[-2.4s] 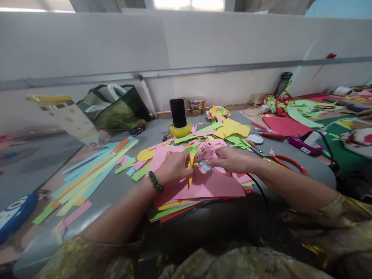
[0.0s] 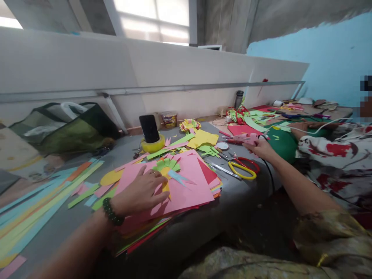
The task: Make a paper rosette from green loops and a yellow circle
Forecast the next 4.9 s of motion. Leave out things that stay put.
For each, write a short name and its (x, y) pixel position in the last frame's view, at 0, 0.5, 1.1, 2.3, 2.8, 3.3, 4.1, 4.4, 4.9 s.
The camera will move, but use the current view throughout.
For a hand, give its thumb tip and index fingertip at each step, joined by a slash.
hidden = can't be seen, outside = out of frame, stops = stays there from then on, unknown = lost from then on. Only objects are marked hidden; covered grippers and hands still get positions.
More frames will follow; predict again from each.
pink hot glue gun: (249, 140) (241, 143) stops
green and yellow paper rosette with ribbon tails: (166, 170) (162, 171) (161, 169) (148, 154) (149, 162) (147, 160) (158, 179) (161, 177) (161, 177)
left hand: (170, 191)/(166, 193) (164, 192)/(167, 192) (151, 164)/(152, 164) (148, 155)/(152, 150) (150, 161)/(153, 156) (149, 162)/(150, 158) (133, 153)/(129, 148) (138, 147)/(134, 150) (128, 142)/(124, 158)
right hand: (237, 144)/(249, 149) (236, 153)/(250, 152) (169, 171)/(171, 161) (162, 160)/(161, 150) (162, 165)/(158, 153) (161, 169)/(157, 155) (173, 174)/(168, 166) (174, 150)/(173, 147) (172, 146)/(172, 149)

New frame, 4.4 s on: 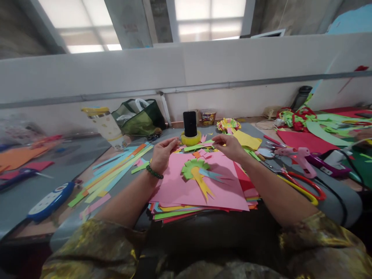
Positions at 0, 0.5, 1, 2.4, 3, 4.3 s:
left hand: (180, 138)/(177, 140) (173, 133)/(169, 145) (170, 134)/(165, 142) (172, 142)/(173, 149) (174, 142)/(173, 151) (192, 159)/(189, 158)
right hand: (210, 146)/(209, 144) (209, 142)/(208, 146) (205, 146)/(206, 152) (207, 144)/(213, 150) (201, 157)/(200, 158) (209, 141)/(211, 147)

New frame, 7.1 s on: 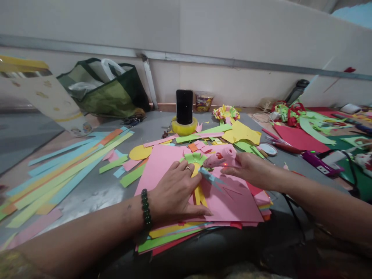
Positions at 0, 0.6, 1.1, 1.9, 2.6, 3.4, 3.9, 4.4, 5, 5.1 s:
pink hot glue gun: (224, 158) (223, 157) (223, 159) hidden (213, 156) (314, 146) (303, 153) (308, 157) (312, 158) (312, 158)
left hand: (215, 220)/(197, 184) (215, 221)/(196, 184) (216, 220)/(196, 186) (214, 213)/(195, 185) (212, 213)/(195, 185) (210, 205)/(195, 185) stops

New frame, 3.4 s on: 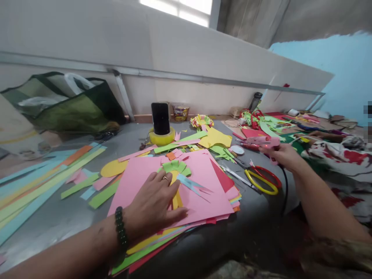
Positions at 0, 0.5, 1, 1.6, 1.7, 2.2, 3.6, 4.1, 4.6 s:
pink hot glue gun: (265, 144) (261, 151) (264, 153) stops
small pink paper piece: hidden hidden hidden hidden hidden (186, 155) (192, 193) (183, 193) (218, 187)
left hand: (189, 209)/(175, 193) (189, 209)/(175, 193) (188, 208)/(177, 192) (190, 209)/(176, 196) (190, 209)/(176, 194) (190, 210)/(177, 195) (190, 206)/(190, 199) (184, 204)/(186, 193) (188, 200)/(194, 190)
right hand: (253, 147)/(267, 154) (252, 159)/(266, 162) (254, 161)/(271, 163) (201, 162)/(196, 155) (191, 162)/(184, 153) (187, 159)/(181, 158) (195, 192)/(190, 197) (191, 195)/(183, 197) (225, 180)/(213, 183)

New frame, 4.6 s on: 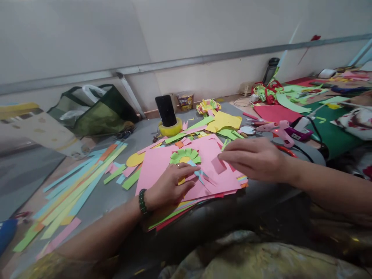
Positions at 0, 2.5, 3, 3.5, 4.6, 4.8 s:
pink hot glue gun: (280, 129) (278, 149) (246, 168) (240, 172) stops
small pink paper piece: (219, 165) (202, 176) (207, 179) stops
left hand: (196, 179)/(202, 171) (210, 177)/(202, 162) (211, 180)/(206, 166) (210, 182)/(210, 165) stops
right hand: (225, 158)/(214, 162) (263, 161)/(252, 159) (238, 183)/(230, 182) (234, 183)/(228, 180) unknown

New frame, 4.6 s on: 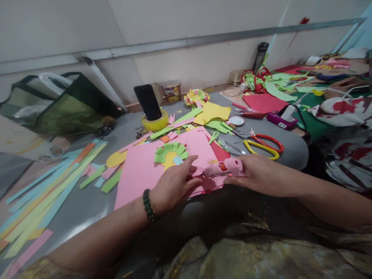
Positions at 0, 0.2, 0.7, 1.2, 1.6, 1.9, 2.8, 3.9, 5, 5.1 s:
pink hot glue gun: (225, 169) (225, 169) (230, 170) (249, 139) (261, 121) stops
small pink paper piece: (197, 174) (197, 174) (198, 175) (196, 169) (192, 164) (195, 169) (193, 166) (187, 155) (174, 148) (176, 149)
left hand: (200, 178)/(199, 159) (200, 178)/(199, 159) (199, 178)/(198, 159) (201, 172)/(194, 148) (199, 169)/(187, 141) (202, 176)/(196, 143) (199, 163)/(191, 166) (192, 159)/(187, 163) (166, 172)/(171, 174) (166, 172)/(169, 178)

